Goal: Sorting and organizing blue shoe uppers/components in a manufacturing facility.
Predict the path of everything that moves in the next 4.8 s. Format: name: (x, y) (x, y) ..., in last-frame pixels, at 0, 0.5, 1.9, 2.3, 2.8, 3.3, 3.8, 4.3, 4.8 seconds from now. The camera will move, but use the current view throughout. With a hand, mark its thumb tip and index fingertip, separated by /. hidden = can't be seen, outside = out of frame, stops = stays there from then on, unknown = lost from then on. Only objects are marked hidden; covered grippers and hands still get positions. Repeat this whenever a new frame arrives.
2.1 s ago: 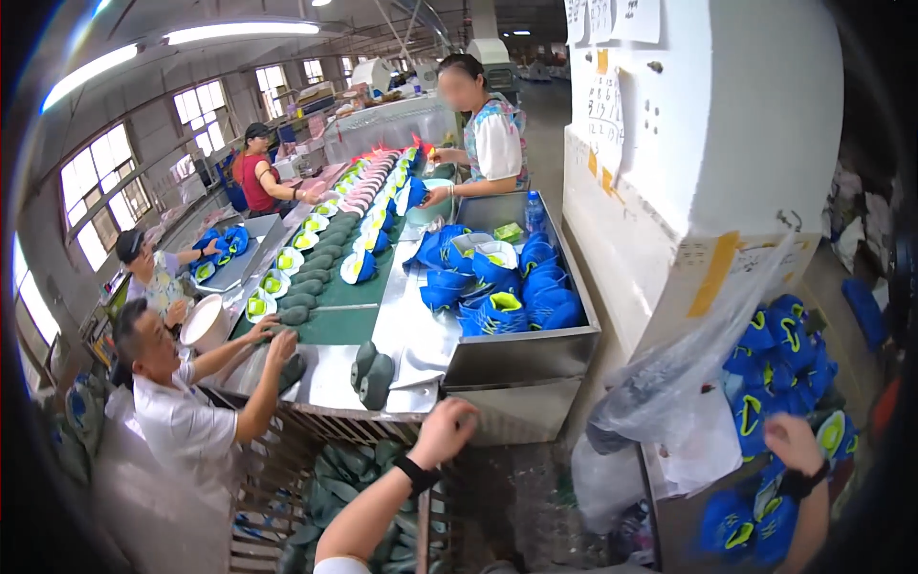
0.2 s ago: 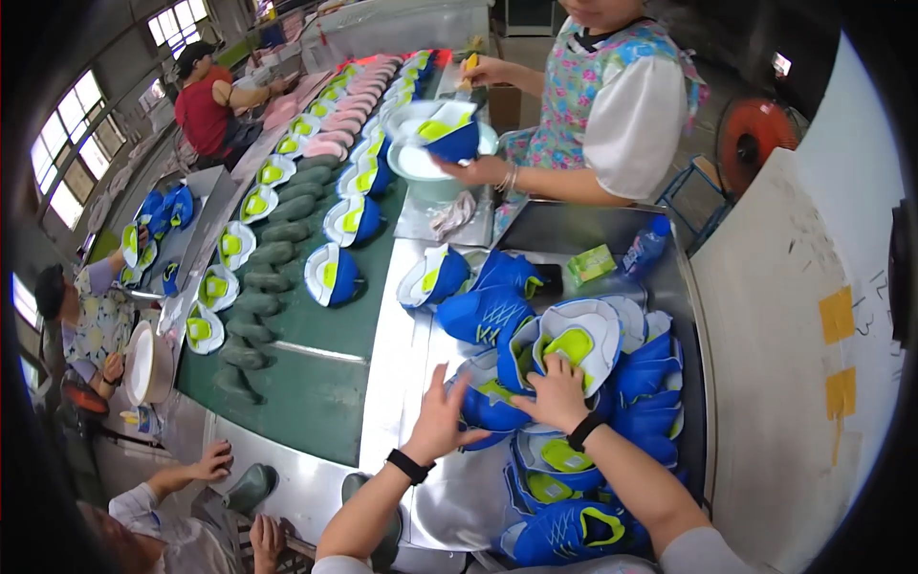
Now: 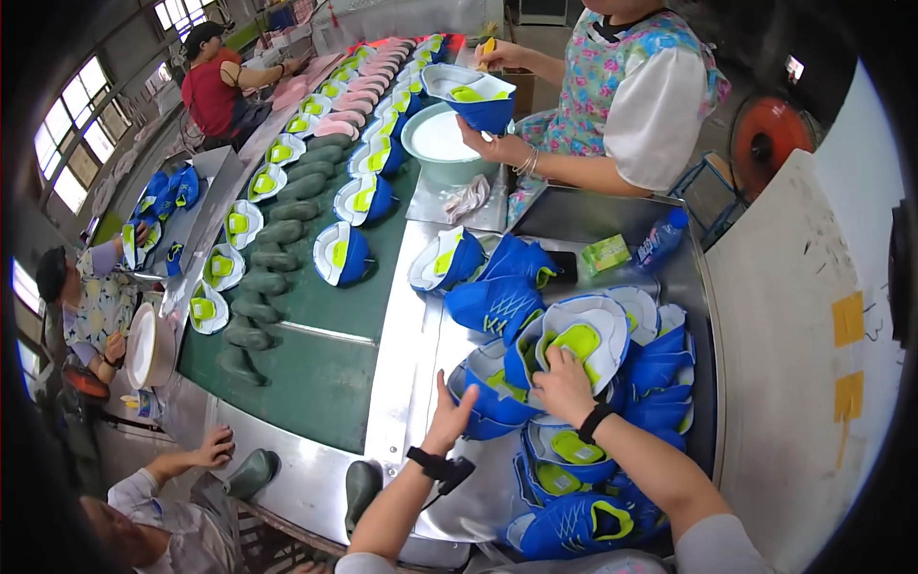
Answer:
short stack of blue shoe uppers: (545, 362) (536, 377) (552, 416) (625, 399) (580, 419) (559, 432) (563, 448) (595, 439) (597, 448)
small stack of blue shoe uppers: (480, 265) (480, 265) (480, 265) (480, 265) (480, 265) (480, 265) (480, 265) (485, 285) (493, 287)
blue shoe upper with green tongue: (473, 98) (473, 98) (473, 98) (473, 98) (393, 408) (391, 424) stops
left hand: (485, 391)/(446, 371) (495, 423)/(466, 386) (497, 324)/(474, 293) (460, 398)/(447, 382) (356, 379)/(374, 388) (390, 392)/(397, 384) (464, 342)/(437, 285) (497, 360)/(491, 336) (484, 340)/(482, 312)
right hand: (540, 395)/(545, 387) (529, 435)/(546, 409) (558, 417)/(548, 385) (649, 432)/(644, 394) (603, 458)/(608, 406) (587, 464)/(588, 422) (583, 489)/(604, 427) (606, 486)/(628, 435) (607, 489)/(630, 441)

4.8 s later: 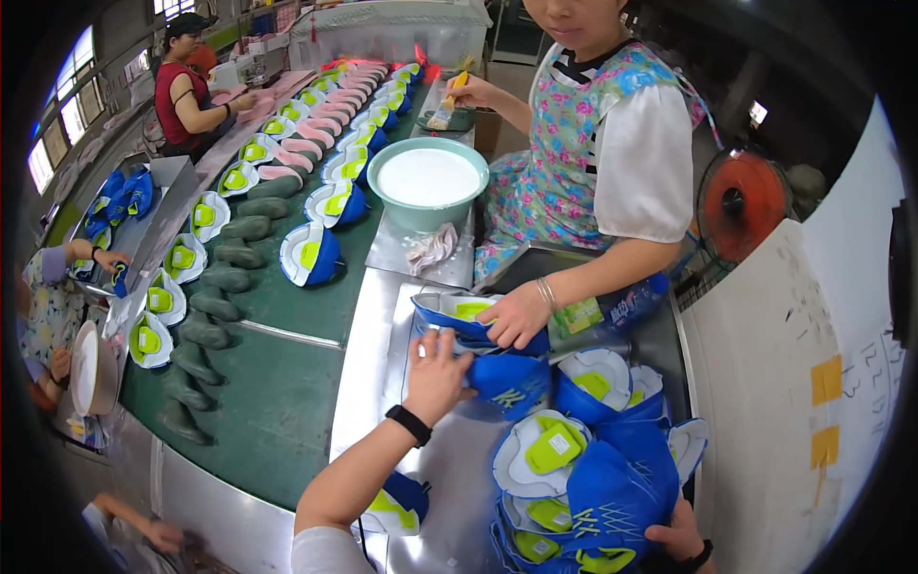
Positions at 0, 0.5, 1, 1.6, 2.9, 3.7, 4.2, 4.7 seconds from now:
short stack of blue shoe uppers: (624, 495) (616, 498) (618, 493) (654, 494) (719, 481) (717, 485) (718, 486) (740, 496)
small stack of blue shoe uppers: (480, 333) (475, 342) (468, 354) (432, 401) (427, 400) (416, 408) (441, 433) (453, 443)
left hand: (470, 394)/(468, 362) (472, 399)/(472, 384) (457, 423)/(460, 415) (402, 478)/(404, 473) (468, 444)/(503, 412) (449, 463)/(481, 421) (462, 516)/(488, 448) (475, 526)/(500, 458)
right hand: (646, 533)/(651, 481) (641, 534)/(646, 480) (646, 538)/(650, 483) (692, 543)/(684, 479) (727, 545)/(714, 556) (503, 546)/(482, 565) (484, 537)/(497, 572) (777, 520)/(744, 484)

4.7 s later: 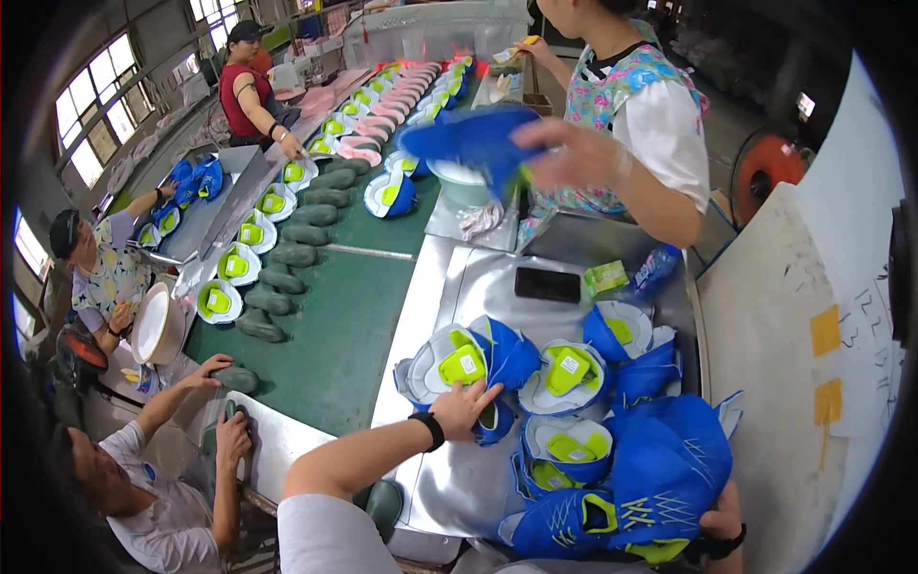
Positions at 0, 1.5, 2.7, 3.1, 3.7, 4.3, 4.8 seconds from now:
small stack of blue shoe uppers: (466, 363) outside hidden hidden hidden hidden hidden
left hand: (471, 436)/(500, 384) (485, 533)/(523, 452) unknown

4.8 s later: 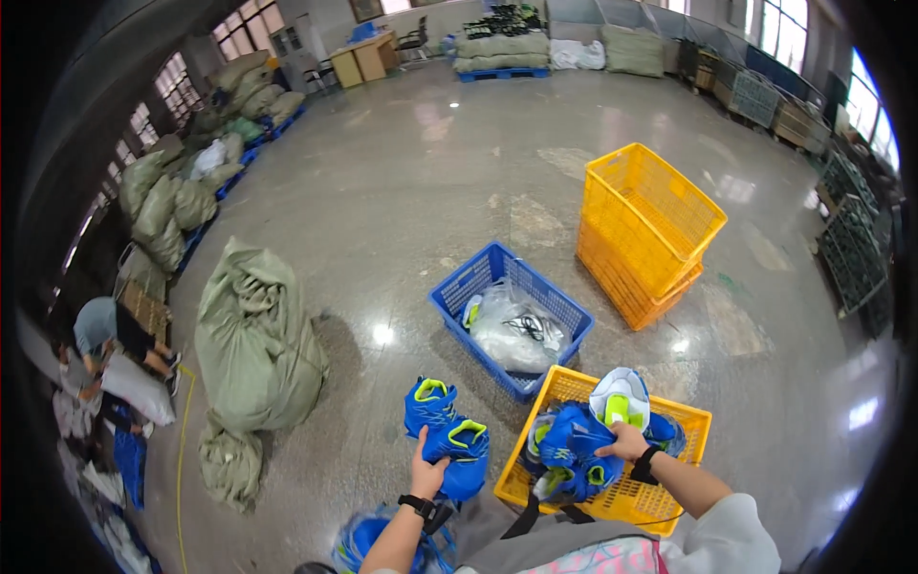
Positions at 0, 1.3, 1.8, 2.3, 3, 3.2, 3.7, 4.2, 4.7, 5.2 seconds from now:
short stack of blue shoe uppers: (600, 423) (543, 305) (541, 338) (548, 333) stops
small stack of blue shoe uppers: (445, 435) (510, 333) (519, 321) (519, 321) hidden hidden hidden hidden hidden hidden
blue shoe upper with white lining: (472, 311) (472, 311) (463, 306) (495, 401) outside outside hidden hidden hidden hidden
left hand: (448, 457)/(425, 424) (524, 355)/(521, 352) (459, 320)/(458, 315) (494, 319)/(498, 323) outside outside outside unknown
right hand: (595, 453)/(605, 436) (530, 342)/(544, 329) (527, 368)/(537, 360) (500, 342)/(514, 339) outside outside unknown

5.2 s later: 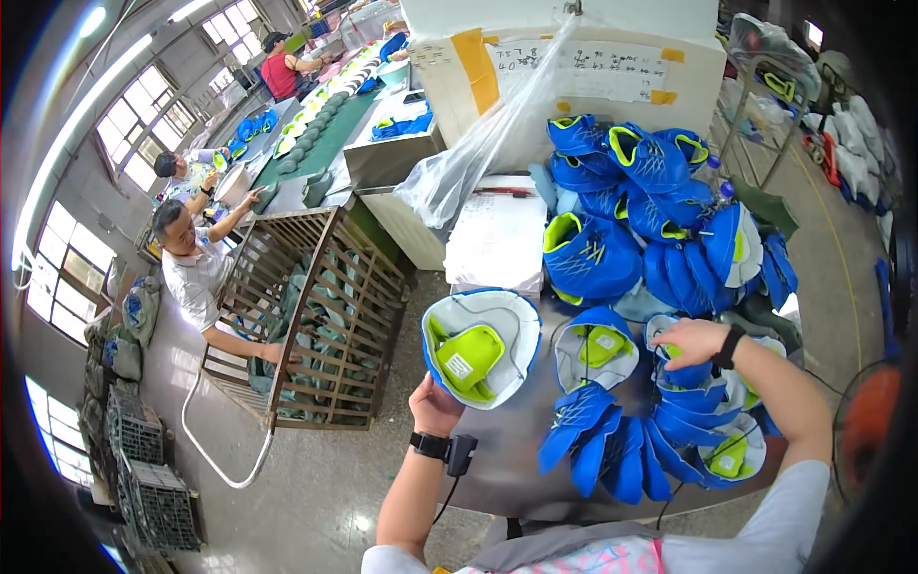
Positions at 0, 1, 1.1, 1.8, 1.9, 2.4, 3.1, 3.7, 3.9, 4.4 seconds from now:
single blue shoe upper: (480, 347) (590, 376) (594, 378) (617, 420) (618, 422) (623, 430) hidden hidden hidden hidden
long nested stack of blue shoe uppers: (638, 445) (642, 455) (642, 455) (642, 455) (642, 455) (656, 459) outside outside outside outside
left hand: (429, 374)/(447, 355) (569, 334)/(577, 341) (575, 345)/(581, 352) (583, 458)/(598, 414) (579, 465)/(593, 423) (581, 462)/(571, 455) outside outside outside unknown
right hand: (667, 370)/(655, 344) (717, 339)/(706, 336) (717, 337)/(706, 333) (582, 389)/(609, 373) (590, 404)/(611, 384) (628, 413)/(634, 405) (835, 377)/(786, 368) outside outside unknown

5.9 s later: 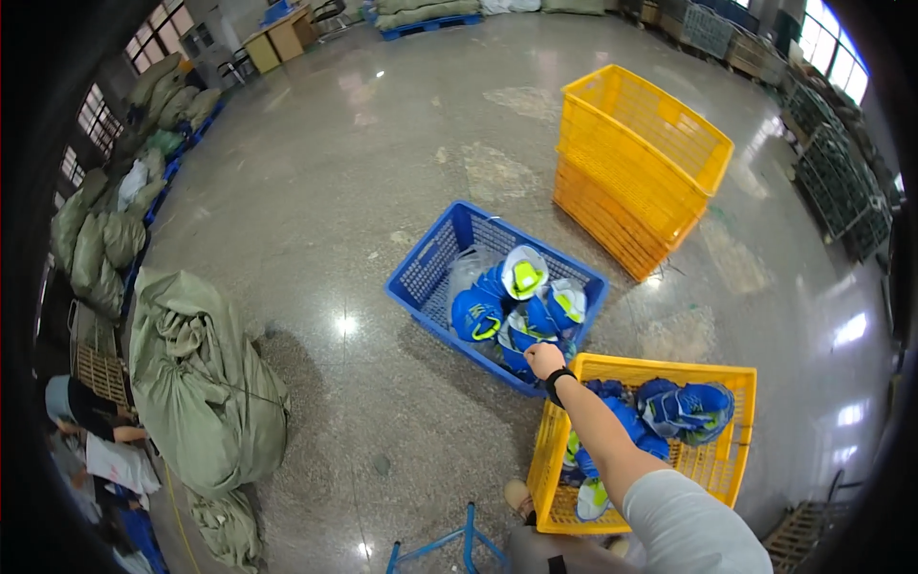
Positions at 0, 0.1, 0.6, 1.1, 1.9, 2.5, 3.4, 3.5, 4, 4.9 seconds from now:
left hand: outside outside (711, 551)/(708, 542) (755, 506)/(749, 501) (786, 465)/(780, 458) (685, 438)/(682, 432) (728, 419)/(718, 423) (716, 417)/(702, 428) (695, 434)/(682, 430) (698, 403)/(692, 411)
right hand: (527, 355)/(527, 356) (547, 380)/(543, 380) (718, 550)/(712, 546) (799, 532)/(796, 532) (824, 446)/(820, 446) (818, 413)/(814, 413) (810, 379)/(806, 381) (813, 358)/(809, 360) (697, 376)/(678, 374) (649, 433)/(642, 436)

